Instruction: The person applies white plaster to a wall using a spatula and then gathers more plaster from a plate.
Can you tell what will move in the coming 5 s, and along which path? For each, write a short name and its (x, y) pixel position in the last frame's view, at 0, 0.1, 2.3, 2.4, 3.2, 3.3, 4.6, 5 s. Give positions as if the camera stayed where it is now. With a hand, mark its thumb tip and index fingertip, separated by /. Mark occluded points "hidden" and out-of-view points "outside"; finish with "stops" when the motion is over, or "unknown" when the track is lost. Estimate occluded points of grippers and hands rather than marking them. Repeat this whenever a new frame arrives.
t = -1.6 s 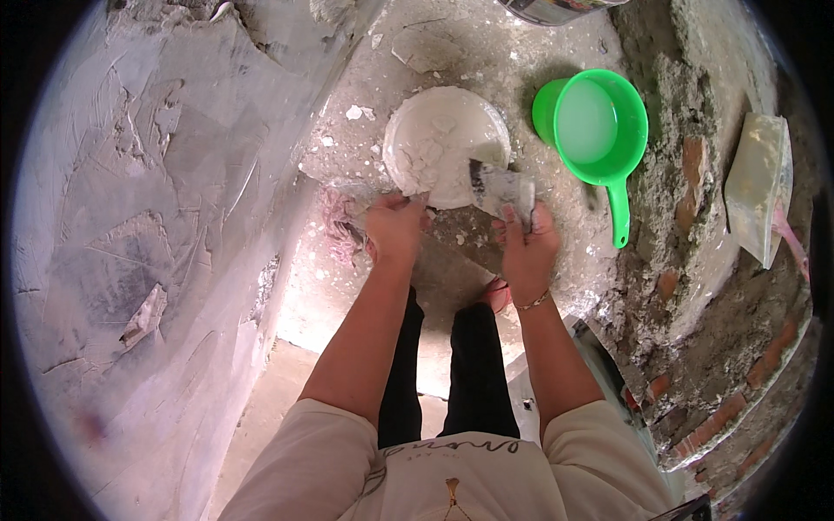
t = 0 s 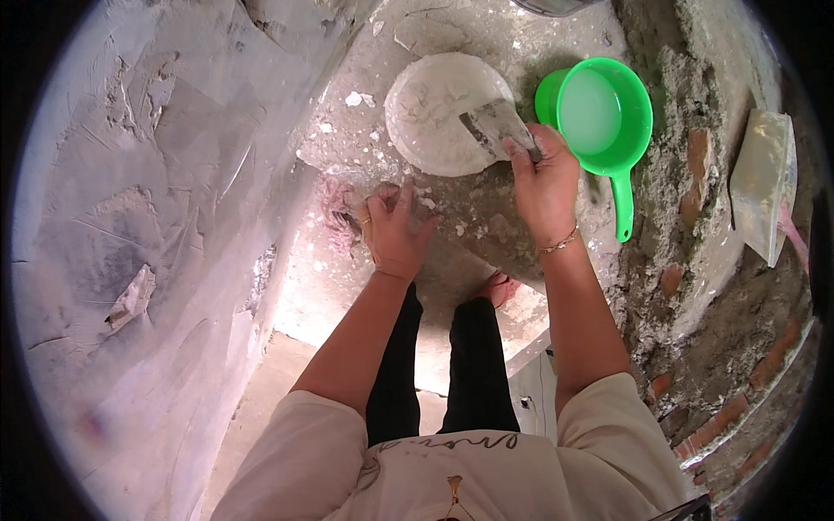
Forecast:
metal plaster spatula: (499, 129) (498, 130) (442, 141) (451, 131) (463, 142) (467, 140) (509, 151) (473, 139)
white plate of plaster: (450, 113) (450, 113) (442, 116) (447, 115) (449, 120) (450, 120) (449, 131) (460, 127)
left hand: (431, 216)/(408, 182) (431, 218)/(411, 184) (400, 148)/(393, 142) (401, 147)/(395, 144) (401, 154)/(390, 153) (401, 156)/(390, 155) (399, 134)/(389, 126) (433, 183)/(386, 128)
right hand: (509, 147)/(515, 132) (512, 148)/(517, 133) (456, 170)/(448, 156) (469, 157)/(460, 144) (461, 177)/(460, 152) (466, 176)/(466, 150) (513, 169)/(509, 164) (473, 179)/(479, 148)

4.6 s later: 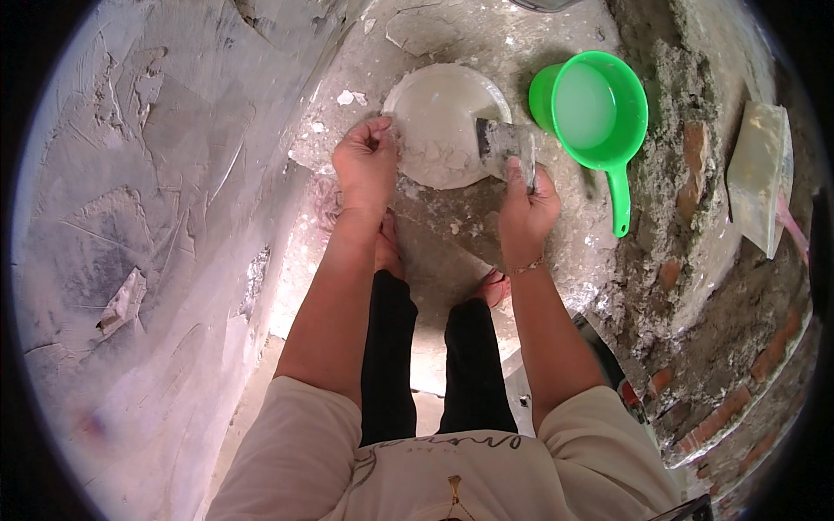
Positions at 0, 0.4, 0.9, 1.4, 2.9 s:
metal plaster spatula: (506, 147) (469, 135) (474, 120) (431, 129) (455, 133)
left hand: (394, 131)/(384, 123) (429, 181)/(381, 126) (446, 197)/(390, 133) (446, 193)/(388, 133) (434, 186)/(388, 134)
right hand: (510, 165)/(506, 160) (470, 176)/(475, 144) (470, 155)/(474, 126) (439, 160)/(436, 140) (452, 154)/(455, 138)

